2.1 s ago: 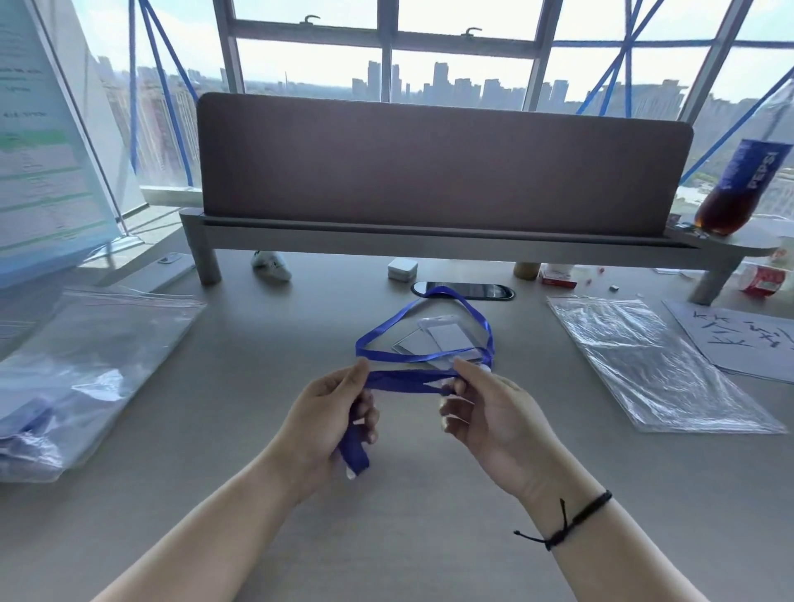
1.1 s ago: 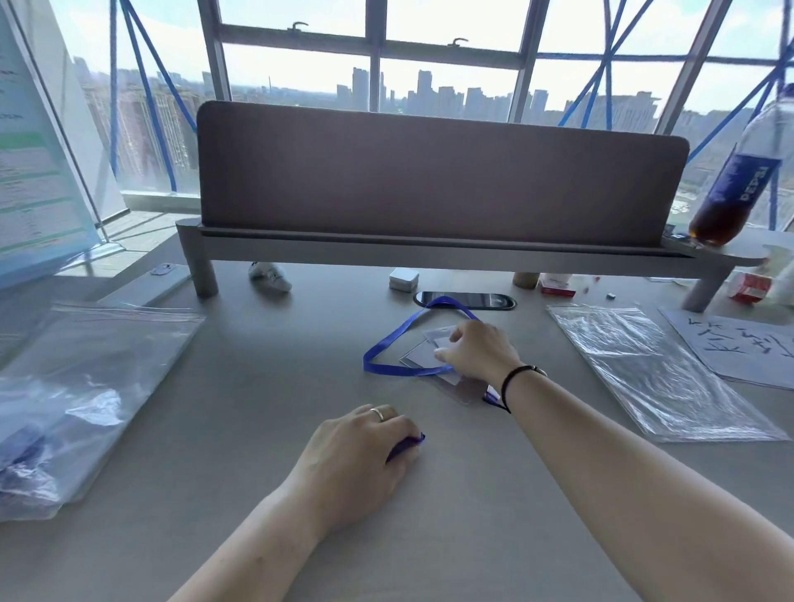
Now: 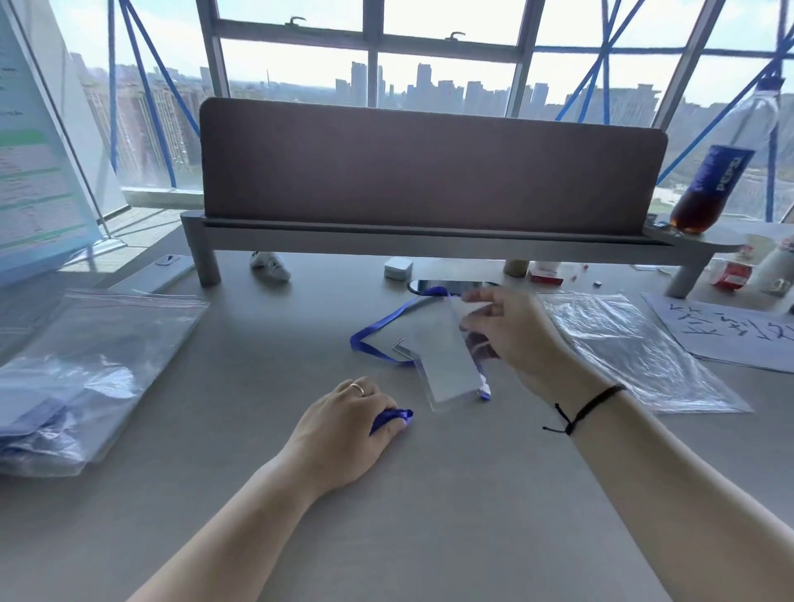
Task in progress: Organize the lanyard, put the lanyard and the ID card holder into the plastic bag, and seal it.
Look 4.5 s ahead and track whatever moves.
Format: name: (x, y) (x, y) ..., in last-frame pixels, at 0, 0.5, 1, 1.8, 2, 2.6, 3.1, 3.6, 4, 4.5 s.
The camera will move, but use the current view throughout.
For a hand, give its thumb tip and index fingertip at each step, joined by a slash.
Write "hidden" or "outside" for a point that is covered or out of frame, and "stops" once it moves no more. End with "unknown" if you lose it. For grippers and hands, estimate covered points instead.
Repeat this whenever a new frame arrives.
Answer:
blue lanyard: (391, 418) (396, 484) (412, 474) stops
clear ID card holder with white card: (444, 360) (478, 497) (485, 493) stops
clear zip plastic bag: (635, 350) (635, 350) (635, 350) (635, 350) (635, 350) (639, 348) (625, 349) (570, 385) (470, 371) (445, 394)
left hand: (405, 417)/(400, 410) (424, 494)/(407, 438) (499, 430)/(489, 397) (619, 391)/(610, 380) (618, 396)/(612, 376) (628, 403)/(613, 379) (632, 404)/(616, 382) (525, 340)/(544, 341) (407, 364)/(412, 352) (392, 383)/(406, 393)
right hand: (467, 325)/(464, 306) (478, 450)/(481, 427) (542, 424)/(549, 427) (623, 386)/(623, 388) (633, 385)/(627, 392) (625, 388)/(625, 386) (649, 371)/(642, 374) (575, 395)/(580, 409) (539, 407)/(544, 415) (443, 387)/(442, 374)

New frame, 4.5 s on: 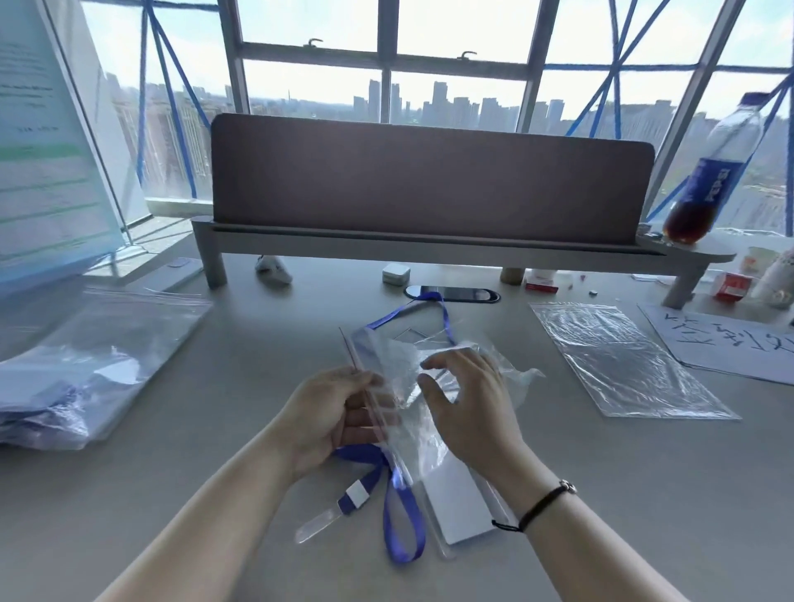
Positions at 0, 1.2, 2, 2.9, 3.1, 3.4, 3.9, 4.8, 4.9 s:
blue lanyard: (376, 490) (376, 490) (376, 490) (342, 475) (337, 489) (356, 453) (423, 387) (493, 376) (490, 381)
clear zip plastic bag: (428, 391) (418, 368) (423, 379) (437, 378) (435, 378) (434, 382) (445, 369) (470, 371) (466, 363)
left hand: (373, 376)/(387, 385) (396, 392)/(404, 395) (383, 395)/(377, 408) (354, 495)/(341, 471) (330, 489)/(327, 494) (368, 432)/(389, 436) (418, 377)/(438, 367) (463, 406)/(470, 414) (455, 455)/(457, 452)
right hand: (422, 381)/(421, 369) (412, 413)/(400, 377) (464, 367)/(462, 354) (475, 369)/(470, 362) (473, 371)/(467, 363) (466, 375)/(460, 365) (451, 367)/(449, 372) (533, 345)/(521, 333) (532, 345)/(520, 335)

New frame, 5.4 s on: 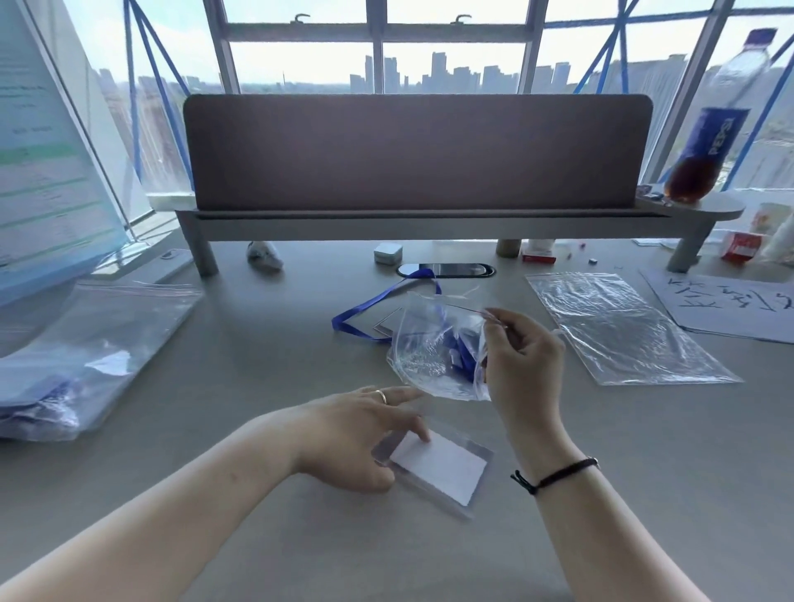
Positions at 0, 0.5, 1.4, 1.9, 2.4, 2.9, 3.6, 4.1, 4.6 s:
blue lanyard: (463, 354) (461, 356) hidden hidden hidden (383, 406) (219, 419) (128, 423) (95, 371)
clear ID card holder with white card: (438, 464) (396, 445) (431, 356) (438, 351) (448, 343) (399, 380) (301, 425) (212, 439) (163, 392)
clear zip plastic bag: (442, 348) (442, 350) (466, 345) (453, 350) (448, 349) (375, 367) (263, 353) (197, 343) (178, 307)
left hand: (389, 470)/(437, 440) (380, 450)/(386, 401) (430, 350)/(433, 345) (394, 360)/(365, 352) (375, 340)/(394, 344) (375, 283)/(382, 292) (240, 230)/(238, 233) (112, 230)/(123, 241) (141, 398)/(151, 396)
right hand: (495, 322)/(482, 315) (477, 323)/(467, 319) (452, 335)/(444, 326) (462, 333)/(454, 319) (381, 391)/(383, 355) (385, 268)/(412, 231) (291, 197)/(319, 220) (249, 194)/(258, 199) (246, 155)/(259, 158)

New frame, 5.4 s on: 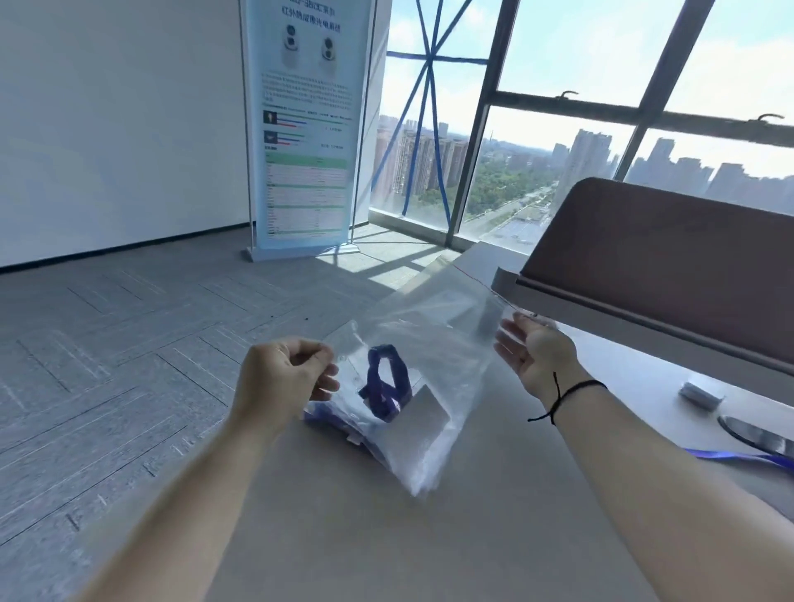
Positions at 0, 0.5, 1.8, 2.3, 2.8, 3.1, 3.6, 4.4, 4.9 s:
blue lanyard: (386, 382) (369, 386) (386, 388) stops
clear ID card holder with white card: (413, 428) (401, 418) (411, 426) stops
clear zip plastic bag: (412, 372) (394, 396) (422, 395) stops
blue lanyard: (742, 457) (742, 457) (745, 503) (745, 545) outside outside outside outside outside
left hand: (330, 348)/(333, 356) (315, 381)/(305, 383) outside outside outside outside outside (716, 564)/(724, 570) outside/(735, 590)
right hand: (513, 318)/(512, 318) (466, 357)/(472, 363) outside outside outside outside outside outside outside

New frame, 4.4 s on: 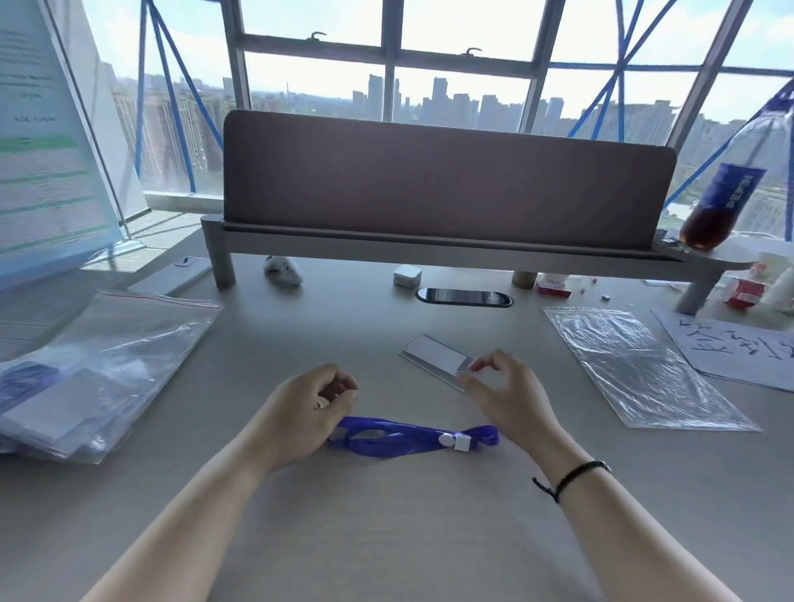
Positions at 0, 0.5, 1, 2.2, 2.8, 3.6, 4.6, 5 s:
clear ID card holder with white card: (440, 360) (448, 373) (510, 407) (423, 509) stops
clear zip plastic bag: (639, 367) (639, 367) (639, 367) (639, 367) (643, 380) (509, 352) (471, 386) (439, 377)
left hand: (352, 395)/(354, 396) (375, 427)/(369, 406) (371, 427)/(366, 414) (467, 416)/(467, 402) (613, 410)/(606, 414) (439, 343)/(435, 335) (441, 407)/(430, 421) (433, 412)/(445, 422)
right hand: (455, 374)/(469, 372) (455, 406)/(482, 372) (520, 450)/(548, 435) (535, 432)/(541, 424) (638, 405)/(628, 415) (588, 403)/(593, 408) (411, 444)/(420, 378) (436, 415)/(431, 388)

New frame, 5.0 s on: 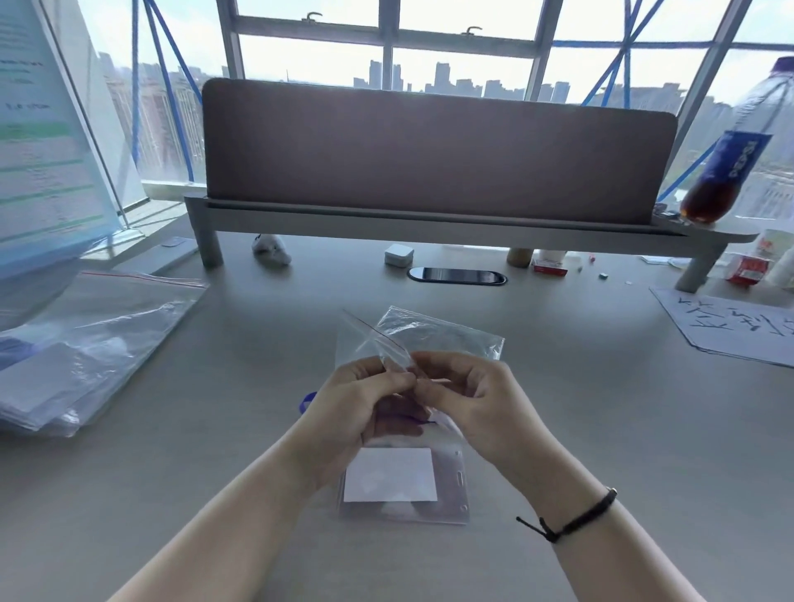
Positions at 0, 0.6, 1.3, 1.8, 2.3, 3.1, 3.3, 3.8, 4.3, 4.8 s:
blue lanyard: (378, 410) (378, 410) (378, 410) (378, 410) (421, 414) (401, 399) (406, 409) (405, 405) (390, 386) (375, 395)
clear zip plastic bag: (422, 350) (436, 357) (450, 359) (470, 355) (487, 355) (486, 358) stops
left hand: (412, 383)/(422, 391) (407, 380)/(412, 352) (392, 403)/(407, 331) (420, 382)/(413, 376) (398, 412)/(400, 396) (369, 393)/(371, 403) (395, 412)/(380, 369) (378, 396)/(386, 403) (348, 367)/(383, 370) (360, 363)/(380, 353)
right hand: (415, 385)/(409, 358) (433, 376)/(422, 362) (517, 333)/(495, 317) (529, 324)/(516, 311) (552, 322)/(542, 309) (547, 322)/(536, 313) stops

